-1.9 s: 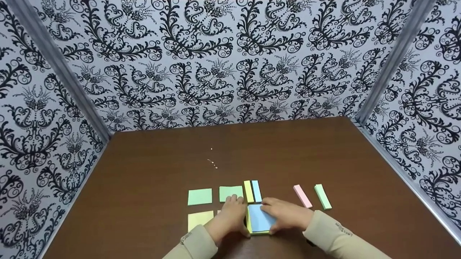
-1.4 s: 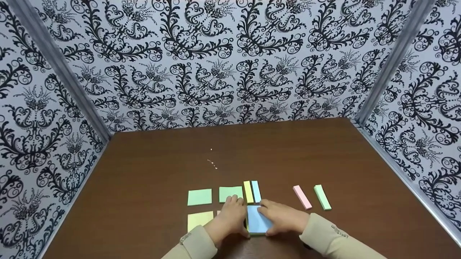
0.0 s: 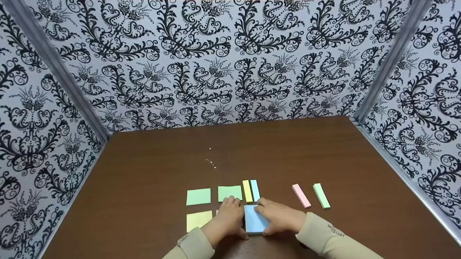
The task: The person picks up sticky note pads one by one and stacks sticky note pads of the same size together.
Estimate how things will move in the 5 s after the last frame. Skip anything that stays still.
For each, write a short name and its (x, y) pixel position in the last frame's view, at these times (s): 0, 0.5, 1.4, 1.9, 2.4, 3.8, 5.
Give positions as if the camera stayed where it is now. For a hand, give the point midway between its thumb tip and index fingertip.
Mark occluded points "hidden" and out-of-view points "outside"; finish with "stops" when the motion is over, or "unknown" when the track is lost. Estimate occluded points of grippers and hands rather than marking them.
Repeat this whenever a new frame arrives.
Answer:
left hand: (246, 227) (246, 227) (249, 223) (250, 225) (250, 223) (195, 195) (185, 200)
right hand: (260, 223) (260, 223) (260, 223) (263, 224) (264, 222) (300, 181) (325, 201)

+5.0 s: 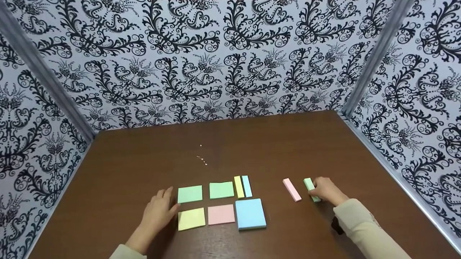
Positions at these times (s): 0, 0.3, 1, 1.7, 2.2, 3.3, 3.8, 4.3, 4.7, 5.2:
narrow green sticky note pad: (312, 189) (311, 190) (288, 186) (267, 193) (266, 190) stops
left hand: (176, 198) (178, 199) (195, 197) (241, 192) (254, 188) stops
right hand: (315, 194) (317, 194) (292, 189) (272, 196) (268, 193) (268, 190) (290, 178) (293, 194) (298, 194) (300, 192)

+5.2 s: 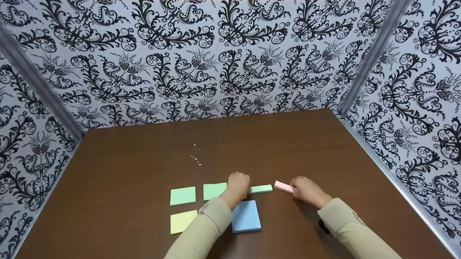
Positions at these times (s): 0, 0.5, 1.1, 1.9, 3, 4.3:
narrow pink sticky note pad: (286, 188) (276, 183) (262, 188) stops
right hand: (296, 193) (285, 187) (270, 189) (271, 190) (269, 190) (274, 189)

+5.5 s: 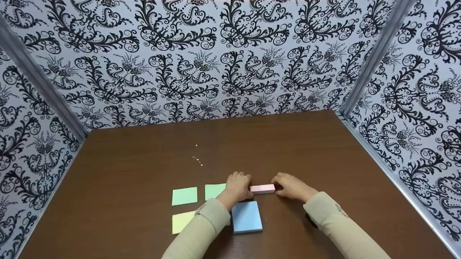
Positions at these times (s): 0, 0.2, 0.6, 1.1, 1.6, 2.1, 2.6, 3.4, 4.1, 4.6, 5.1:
narrow blue sticky note pad: hidden (243, 188) (243, 188) (243, 188) (243, 187) (242, 185) (241, 178) (241, 175) (263, 183) (262, 187) (261, 188)
left hand: (252, 190) (249, 181) (227, 185) (235, 193) (235, 197) (235, 197) (235, 196) (234, 195) (241, 192) (249, 193) (251, 193)
right hand: (276, 190) (277, 188) (265, 177) (243, 184) (241, 181) (241, 185) (242, 180) (249, 179) (269, 186) (267, 189) (267, 189)

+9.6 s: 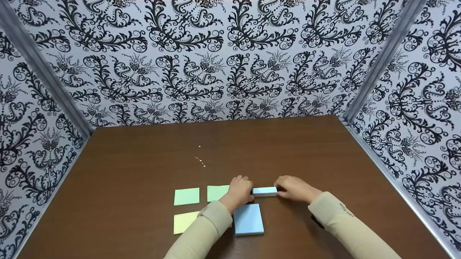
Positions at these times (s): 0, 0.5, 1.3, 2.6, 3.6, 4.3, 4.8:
narrow yellow sticky note pad: hidden hidden (237, 190) (236, 180) (266, 189) stops
left hand: (253, 196) (252, 193) (228, 189) (223, 190) (248, 193) (253, 195) (253, 196)
right hand: (277, 194) (279, 192) (258, 183) (242, 184) (269, 190) stops

